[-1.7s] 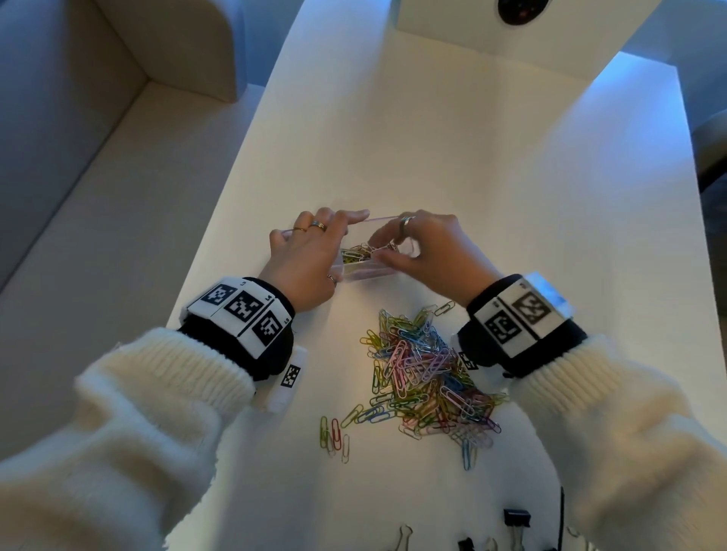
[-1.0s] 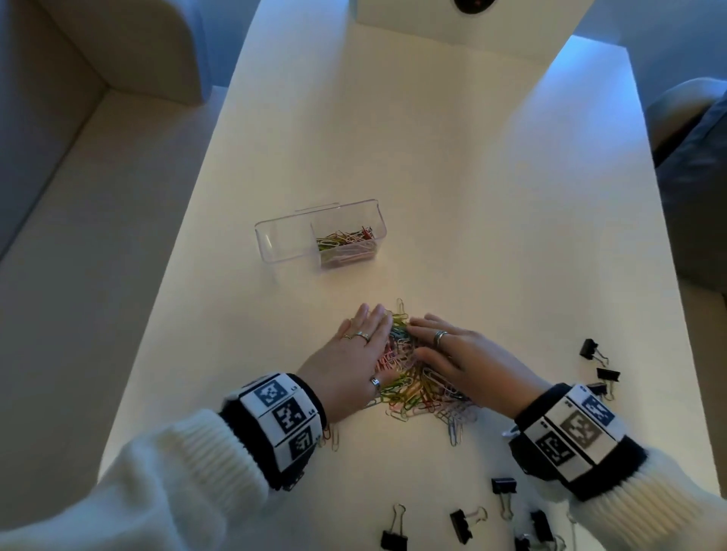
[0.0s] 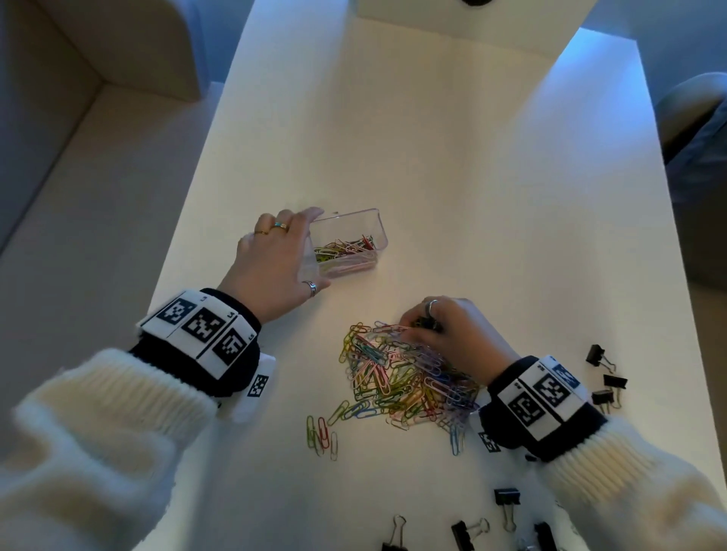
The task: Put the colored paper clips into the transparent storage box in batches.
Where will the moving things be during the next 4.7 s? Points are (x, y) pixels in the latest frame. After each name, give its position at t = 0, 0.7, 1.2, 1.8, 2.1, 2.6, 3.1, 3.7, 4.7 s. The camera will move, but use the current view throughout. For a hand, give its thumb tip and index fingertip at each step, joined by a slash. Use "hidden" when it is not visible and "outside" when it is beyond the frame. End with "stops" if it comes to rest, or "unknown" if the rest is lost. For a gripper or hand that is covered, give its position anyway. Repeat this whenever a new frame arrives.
bunch of colored paper clips: (425, 324) (330, 257) (336, 254) (336, 254) (336, 254) hidden hidden hidden hidden
left hand: (334, 275)/(319, 203) (315, 270)/(319, 211) (315, 271)/(319, 211) (315, 272)/(319, 212) (314, 269)/(318, 211) (301, 283)/(300, 211) (288, 289)/(279, 244) (293, 290)/(281, 247) (286, 288)/(281, 242)
right hand: (398, 333)/(398, 328) (335, 253)/(333, 254) (352, 256)/(346, 245) (380, 265)/(368, 249) (364, 260)/(349, 252) (363, 250)/(346, 235) (303, 294)/(274, 276) (301, 285)/(283, 279) (344, 237)/(338, 240)

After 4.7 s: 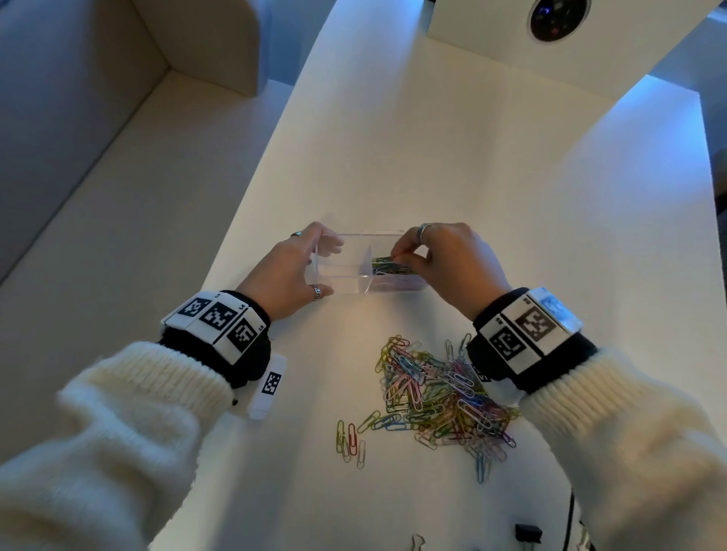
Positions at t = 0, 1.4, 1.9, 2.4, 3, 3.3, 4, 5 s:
transparent storage box: (371, 262) (399, 269) (399, 269) (375, 253) (376, 268) stops
pile of colored paper clips: (441, 396) (460, 406) (428, 407) (441, 409) stops
bunch of colored paper clips: hidden hidden (487, 418) (519, 386) (431, 264) (420, 276) (414, 280) (414, 280)
left hand: (333, 291)/(337, 246) (444, 382)/(463, 351) (407, 280)/(428, 252) (379, 279)/(371, 212) (371, 287)/(377, 231) stops
right hand: (400, 250)/(393, 252) (460, 445)/(478, 363) (458, 406)/(448, 388) (480, 376)/(475, 370) (410, 259)/(399, 253) (399, 272)/(393, 247) (408, 282)/(394, 273) (421, 277)/(409, 249)

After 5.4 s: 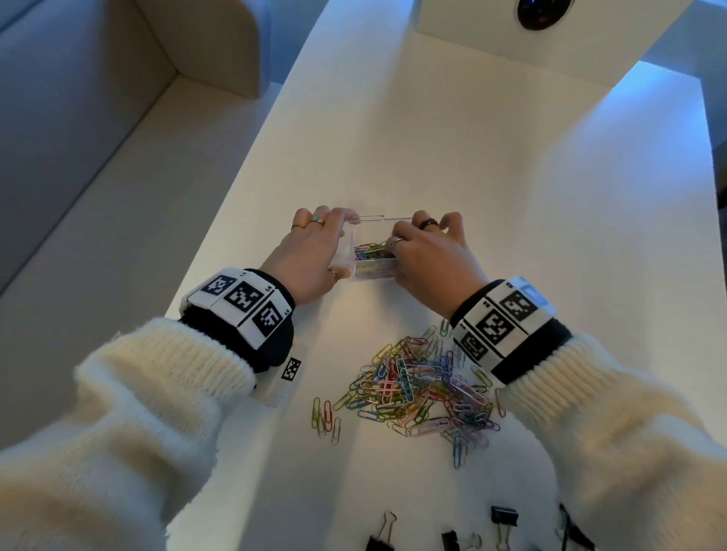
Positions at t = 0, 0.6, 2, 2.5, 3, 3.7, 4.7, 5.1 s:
pile of colored paper clips: (418, 389) (418, 389) (438, 392) (420, 393) stops
bunch of colored paper clips: hidden hidden hidden hidden (433, 379) (429, 229) (377, 252) (381, 245)
left hand: (344, 265)/(355, 212) (346, 258)/(354, 204) (418, 403)/(409, 330) (397, 355)/(412, 305) (362, 237)/(351, 185) (342, 273)/(347, 214) stops
right hand: (398, 255)/(389, 248) (417, 241)/(408, 221) (482, 394)/(494, 348) (410, 417)/(412, 344) (412, 375)/(403, 355) (415, 233)/(407, 221) (373, 271)/(384, 247) (378, 262)/(380, 233)

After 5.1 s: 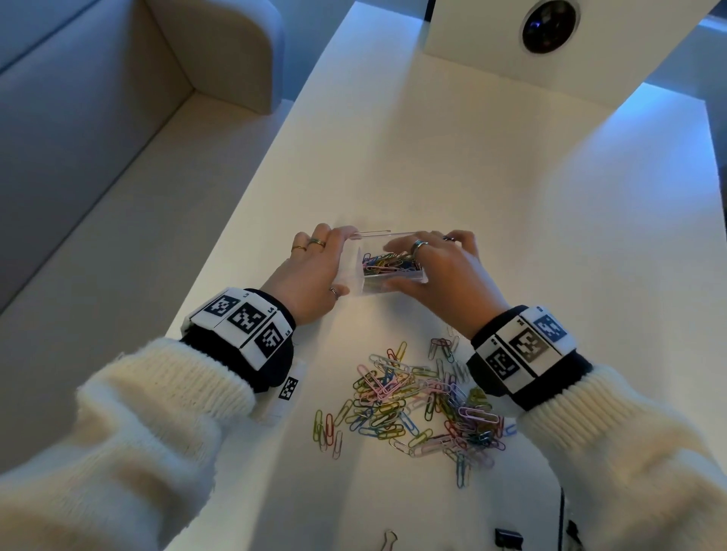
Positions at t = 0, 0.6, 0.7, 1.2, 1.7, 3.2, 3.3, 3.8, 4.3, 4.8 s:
pile of colored paper clips: (420, 407) (420, 407) (420, 407) (404, 408) (437, 416) (425, 432) (432, 425) stops
bunch of colored paper clips: hidden hidden hidden hidden hidden (410, 379) (415, 375) (444, 308) (395, 270) (392, 274)
left hand: (344, 284)/(352, 228) (346, 275)/(354, 220) (350, 275)/(355, 212) (345, 454)/(311, 411) (383, 390)/(363, 362) (378, 232)/(371, 196) (387, 248)/(367, 208) (380, 282)/(367, 233) stops
right hand: (383, 275)/(386, 247) (393, 277)/(390, 253) (401, 267)/(398, 248) (390, 419)/(365, 365) (509, 389)/(505, 386) (403, 391)/(394, 360) (407, 382)/(397, 358) (431, 313)/(426, 297) (396, 270)/(391, 244) (406, 292)/(406, 280)

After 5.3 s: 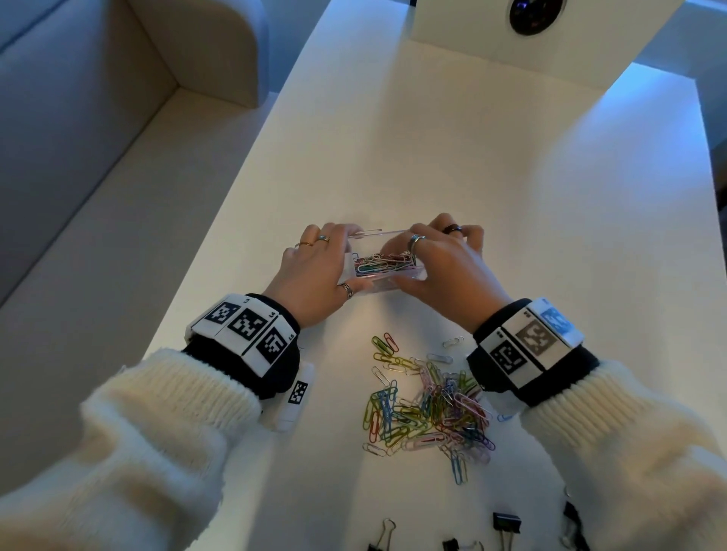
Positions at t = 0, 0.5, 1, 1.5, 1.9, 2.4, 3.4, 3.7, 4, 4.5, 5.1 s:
transparent storage box: (358, 262) (358, 261) (363, 249) stops
bunch of colored paper clips: hidden hidden hidden hidden (442, 401) (458, 375) (381, 248) (382, 247) (382, 247) hidden hidden
left hand: (371, 276)/(361, 224) (371, 273)/(360, 223) (371, 264)/(358, 214) stops
right hand: (389, 266)/(381, 247) (388, 280)/(373, 266) (388, 372)/(378, 367) (443, 387)/(440, 362) (415, 423)/(423, 382) (430, 376)/(427, 367) (382, 266)/(382, 240) (401, 257)/(396, 234) (397, 248)/(383, 230) (402, 310)/(391, 294) (398, 392)/(404, 354)

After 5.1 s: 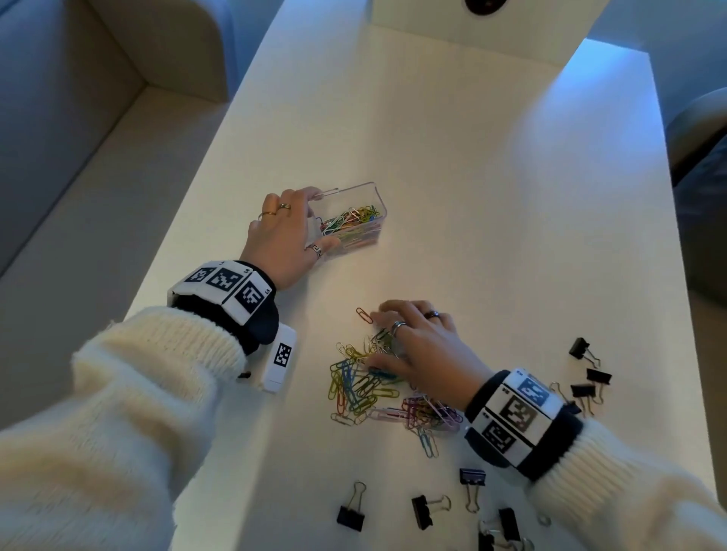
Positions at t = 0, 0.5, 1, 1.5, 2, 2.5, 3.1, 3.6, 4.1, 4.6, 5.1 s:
pile of colored paper clips: (386, 386) (376, 394) (388, 383) (388, 383) (388, 383) (388, 383) (393, 390) (402, 380) (415, 376) (395, 377) (370, 375)
bunch of colored paper clips: hidden (365, 380) (379, 333) (345, 215) (341, 222) (341, 222) hidden hidden hidden hidden hidden
left hand: (336, 235)/(319, 192) (334, 235)/(318, 191) (335, 236)/(318, 189) (336, 235)/(317, 188) (335, 235)/(318, 187) (334, 234)/(319, 186) (338, 432)/(312, 385) (413, 448)/(382, 379) (411, 396)/(375, 310) (373, 292)/(368, 237) (346, 198)/(327, 160)
right hand: (362, 359)/(371, 326) (351, 393)/(339, 366) (360, 341)/(352, 335) (345, 215)/(335, 203) (353, 233)/(355, 218) (351, 231)/(341, 198) (425, 417)/(444, 438) (423, 473)/(426, 389) (444, 406)/(459, 354) (389, 423)/(406, 331) (391, 386)/(391, 366)

